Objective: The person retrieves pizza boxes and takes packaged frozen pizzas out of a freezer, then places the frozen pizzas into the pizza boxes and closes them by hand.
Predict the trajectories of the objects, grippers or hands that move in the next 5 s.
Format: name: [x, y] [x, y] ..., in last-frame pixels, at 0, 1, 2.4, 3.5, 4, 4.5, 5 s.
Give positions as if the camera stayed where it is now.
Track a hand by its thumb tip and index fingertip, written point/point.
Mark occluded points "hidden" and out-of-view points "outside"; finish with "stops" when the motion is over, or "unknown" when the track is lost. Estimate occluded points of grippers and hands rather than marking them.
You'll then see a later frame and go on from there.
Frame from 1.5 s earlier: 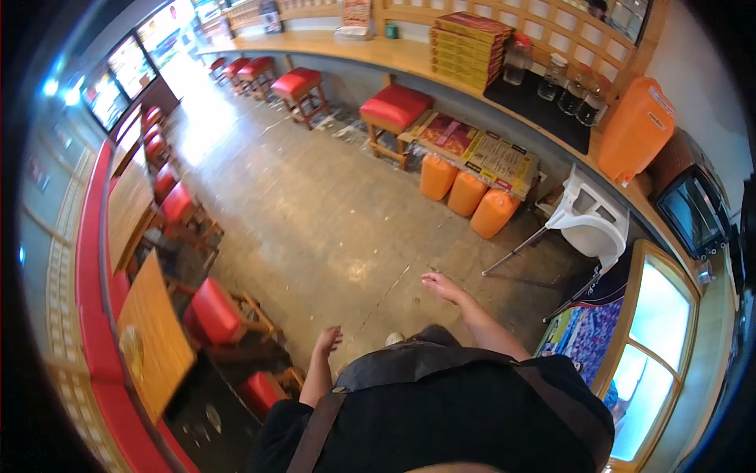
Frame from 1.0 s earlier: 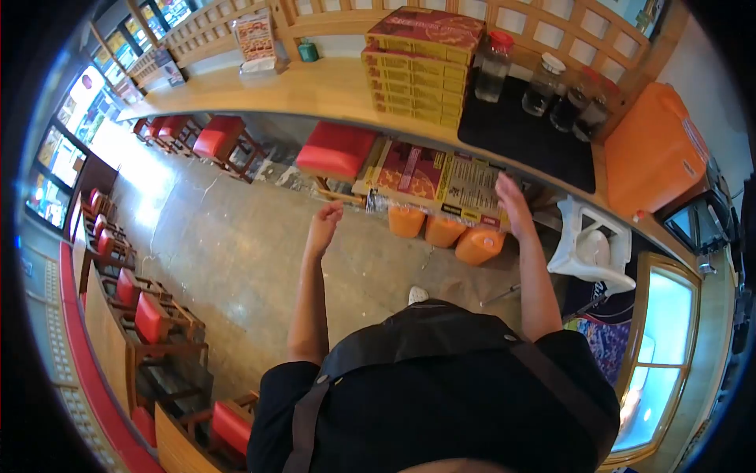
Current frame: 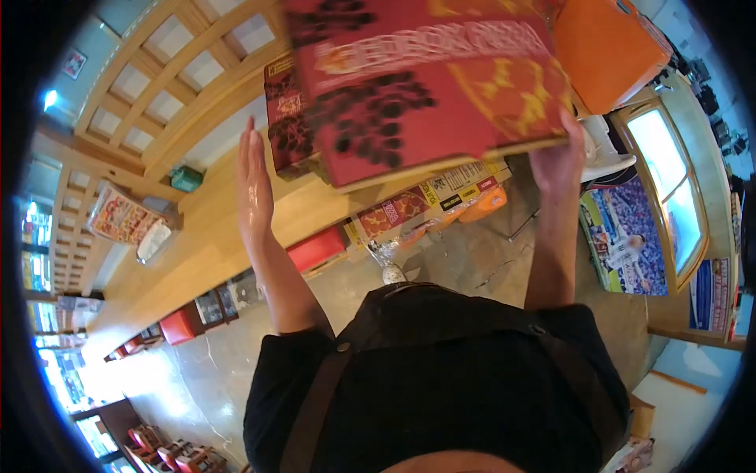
red and yellow pizza box: [428, 83] [306, 76] [347, 77] [295, 79] [295, 79] hidden hidden
left hand: [251, 140]/[255, 118] [209, 140]/[224, 129] [253, 117]/[285, 100] [663, 315]/[666, 313] [686, 294]/[685, 293] [696, 270]/[696, 267] [692, 257]/[695, 254]
right hand: [566, 114]/[545, 89] [472, 66]/[448, 25] [482, 69]/[440, 62] [662, 319]/[658, 307] [673, 320]/[670, 316] [686, 310]/[682, 308] [699, 274]/[699, 272]

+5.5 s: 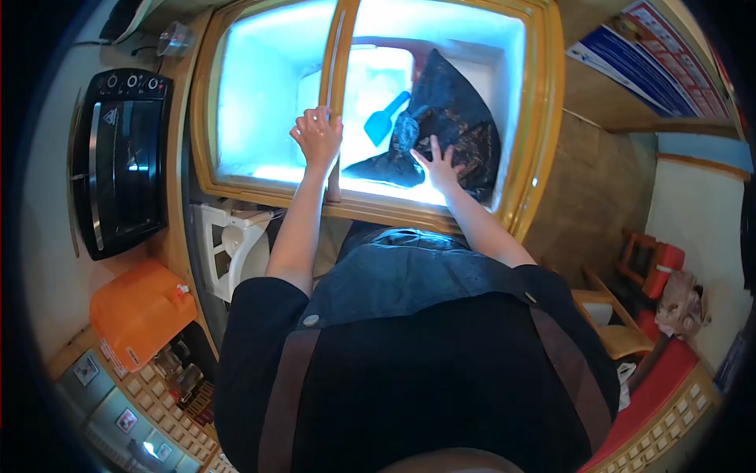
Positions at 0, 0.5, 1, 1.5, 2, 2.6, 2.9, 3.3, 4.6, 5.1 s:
sliding glass freezer lid: [278, 97] [281, 97] [281, 97] [281, 97] [281, 97] [281, 97] [281, 97] [281, 97] [434, 96] [420, 119]
black plastic bag of frozen pizzas: [449, 128] [449, 122] [451, 125] [456, 118] [450, 119] [446, 104] [446, 101] [434, 105] [571, 268] [539, 215]
left hand: [337, 121]/[328, 112] [408, 167]/[407, 124] [435, 184]/[417, 160] [428, 167]/[411, 122] [426, 168]/[423, 166] [425, 180]/[410, 131] [433, 175]/[422, 126] [313, 115]/[305, 110] [484, 159]/[479, 149] [443, 199]/[455, 205]
right hand: [425, 174]/[412, 151] [464, 133]/[459, 128] [465, 109]/[462, 100] [487, 159]/[494, 124] [425, 185]/[429, 151] [450, 130]/[453, 126] [468, 116]/[475, 106] [522, 113]/[520, 98] [691, 387]/[703, 343] [712, 305]/[720, 280]

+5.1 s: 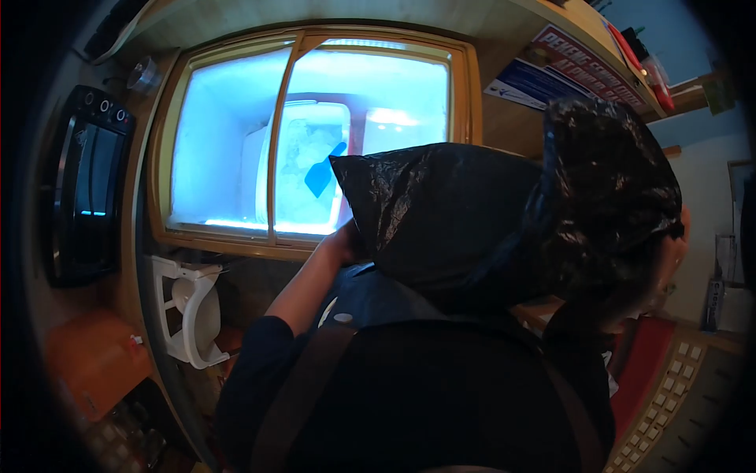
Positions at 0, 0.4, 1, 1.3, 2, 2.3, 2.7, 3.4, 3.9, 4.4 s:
black plastic bag of frozen pizzas: [472, 219] [357, 120] [305, 51] [374, 53] [330, 43] [335, 58] [353, 53] [338, 105] stops
left hand: [384, 223]/[396, 229] [298, 147]/[322, 146] [222, 50]/[249, 37] [297, 29]/[301, 17] [325, 42]/[339, 33] [264, 79]/[270, 31] [286, 6]/outside [285, 153]/[297, 129] [237, 164]/[236, 144] [291, 135]/[304, 123]
right hand: [649, 214]/[649, 196] outside outside [467, 37]/[465, 30] [373, 130]/[365, 99] [387, 155]/[342, 102] [427, 12]/[432, 2] [429, 86]/[436, 71] [423, 81]/[425, 85] [353, 69]/[363, 77]

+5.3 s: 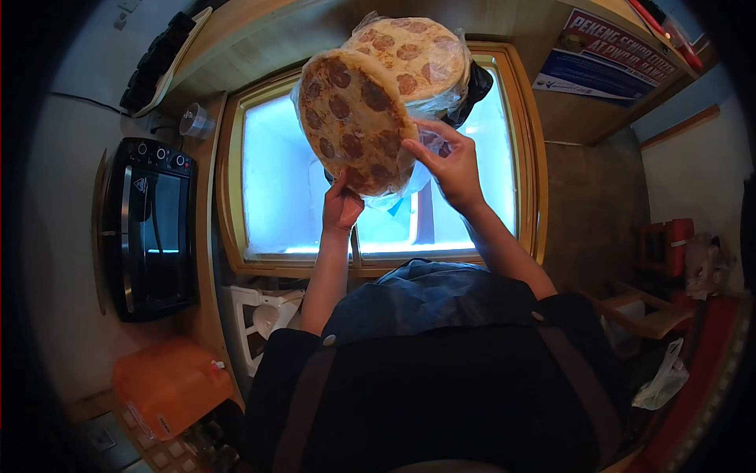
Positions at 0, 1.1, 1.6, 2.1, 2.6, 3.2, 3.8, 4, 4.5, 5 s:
plastic-wrapped frozen pepperoni pizza: [354, 122] [224, 153] [294, 134] [344, 115] [391, 97] [382, 51] stops
left hand: [343, 171]/[355, 157] [249, 196]/[255, 171] [286, 199]/[297, 176] [300, 175]/[309, 152] [326, 151]/[328, 124] [346, 100]/[356, 93] [308, 341]/[307, 333] [345, 416]/[343, 412] unknown
right hand: [405, 147]/[407, 125] [408, 166]/[391, 166] [358, 104]/[349, 93] [394, 105]/[376, 115] [380, 156]/[369, 150] [428, 177]/[415, 185] [375, 248]/[372, 257] [358, 324]/[360, 333] outside outside

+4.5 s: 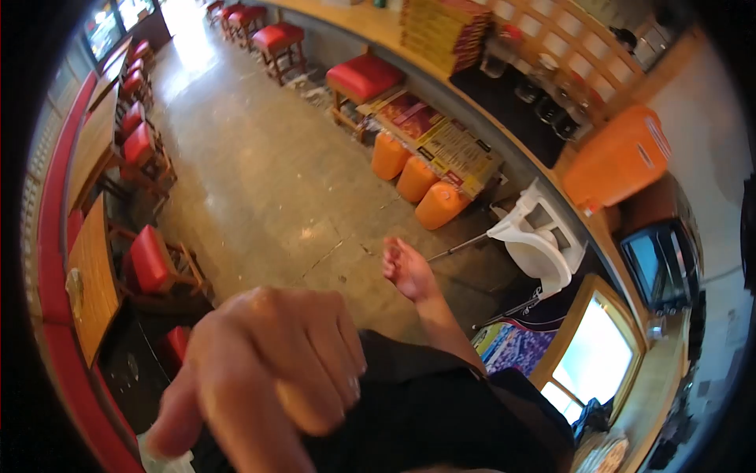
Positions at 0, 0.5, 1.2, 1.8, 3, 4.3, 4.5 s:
red and yellow pizza box: [455, 6] [455, 6] [456, 10] [436, 20] [572, 289] [638, 334] [638, 332]
stack of red and yellow pizza boxes: [441, 33] [441, 33] [437, 45] [398, 62] [468, 291] [570, 329] [575, 324]
left hand: [140, 427]/[309, 469] outside [413, 17]/[417, 22] [410, 36]/[412, 42] [537, 206]/[534, 214] [611, 265]/[608, 271] [619, 268]/[617, 274]
right hand: [398, 241]/[385, 243] [383, 112]/[374, 116] [474, 38]/[467, 40] [437, 46]/[436, 48] [509, 331]/[506, 333] [604, 379]/[597, 369] [601, 371]/[596, 369]

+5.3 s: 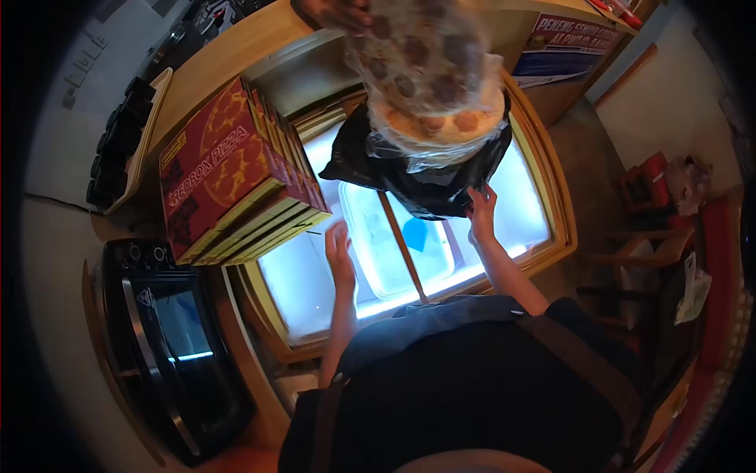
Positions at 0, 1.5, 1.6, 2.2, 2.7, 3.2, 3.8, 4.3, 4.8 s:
red and yellow pizza box: [215, 169] [215, 169] [215, 169] [212, 168] [360, 187] [423, 236] [371, 159] [401, 197] [415, 204]
black plastic bag of frozen pizzas: [423, 151] [494, 108] stops
left hand: [341, 232]/[341, 222] [439, 146]/[418, 147] [402, 170]/[388, 167] [257, 197]/[234, 168] [456, 270]/[461, 247] [399, 259]/[401, 248] [406, 209]/[403, 201] [444, 244]/[442, 236] [455, 253]/[457, 240]
right hand: [473, 188]/[482, 186] [558, 114]/[549, 108] [568, 128]/[561, 122] [473, 193]/[466, 185] [461, 192]/[433, 187] [482, 247]/[470, 232] [429, 155]/[429, 151] [470, 203]/[464, 189] [495, 204]/[479, 197]

